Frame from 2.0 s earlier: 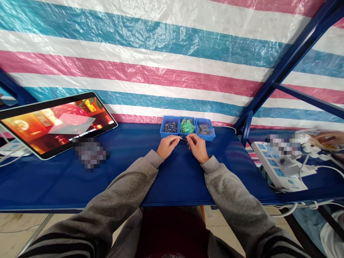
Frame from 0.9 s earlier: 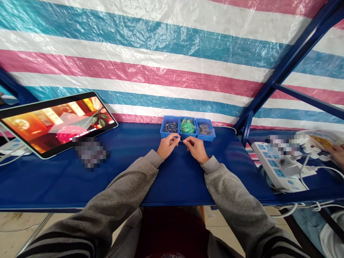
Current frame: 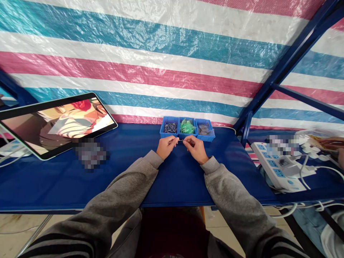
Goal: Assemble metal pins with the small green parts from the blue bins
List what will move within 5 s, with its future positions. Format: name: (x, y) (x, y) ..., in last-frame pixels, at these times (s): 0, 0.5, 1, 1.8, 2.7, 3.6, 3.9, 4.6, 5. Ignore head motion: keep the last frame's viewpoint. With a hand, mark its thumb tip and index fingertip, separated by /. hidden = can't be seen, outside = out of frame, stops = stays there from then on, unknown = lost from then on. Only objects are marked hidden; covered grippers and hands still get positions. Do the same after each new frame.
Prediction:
left hand: (179, 138)/(177, 145) (180, 140)/(179, 141) (181, 140)/(180, 140) (179, 139)/(179, 136) (180, 139)/(178, 140) (180, 139)/(179, 140) (178, 137)/(175, 139) (179, 139)/(179, 138) (180, 139)/(179, 138)

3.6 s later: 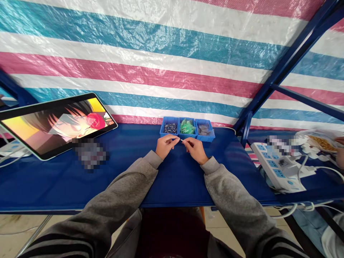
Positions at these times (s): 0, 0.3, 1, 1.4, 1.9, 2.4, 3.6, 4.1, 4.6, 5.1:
small metal pins: (181, 140) (178, 140) (180, 141) (180, 142) (181, 140) (178, 137) (181, 141) (182, 139) (180, 142) (173, 128)
left hand: (180, 139)/(179, 140) (178, 138)/(175, 140) (179, 139)/(178, 138) (180, 139)/(179, 138) (181, 140)/(178, 140) (178, 138)/(180, 137) (181, 139)/(180, 140) (181, 139)/(180, 138) (180, 140)/(179, 138) (173, 127)/(174, 126)

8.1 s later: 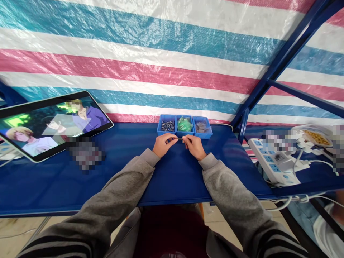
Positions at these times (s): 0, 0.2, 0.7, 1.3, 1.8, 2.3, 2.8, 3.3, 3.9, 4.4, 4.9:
right hand: (182, 136)/(184, 144) (181, 138)/(181, 139) (182, 137)/(182, 141) (182, 136)/(182, 143) (179, 140)/(180, 141) (184, 136)/(184, 142) (182, 137)/(183, 144) (178, 142)/(178, 142) (180, 140)/(181, 142) (183, 136)/(184, 136) (185, 134)/(184, 137)

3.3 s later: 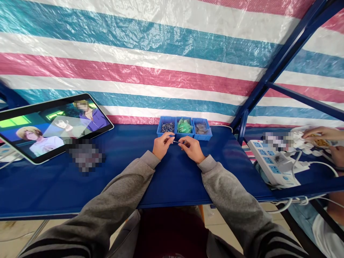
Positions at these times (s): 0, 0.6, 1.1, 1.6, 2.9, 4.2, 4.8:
right hand: (178, 143)/(178, 143) (180, 142)/(181, 143) (183, 138)/(184, 137) (184, 136)/(184, 138) (180, 140)/(181, 143) (184, 136)/(182, 144) (185, 136)/(183, 144)

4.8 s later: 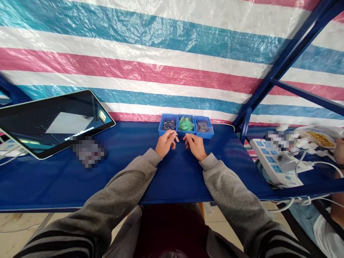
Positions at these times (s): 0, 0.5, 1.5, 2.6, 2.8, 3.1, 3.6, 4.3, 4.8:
small metal pins: (177, 138) (179, 139) (171, 123) hidden hidden hidden hidden hidden hidden
left hand: (176, 134)/(177, 136) (179, 137)/(179, 133) (171, 118)/(169, 121) (178, 141)/(179, 142) (179, 139)/(178, 141) (177, 138)/(177, 140) (177, 137)/(175, 144) (176, 136)/(178, 135) (178, 138)/(178, 136)
right hand: (186, 133)/(184, 142) (180, 139)/(181, 139) (187, 139)/(187, 140) (183, 141)/(182, 142) (183, 139)/(183, 140) (184, 138)/(184, 140) (181, 139)/(182, 140) (183, 136)/(183, 144) (179, 142)/(179, 143)

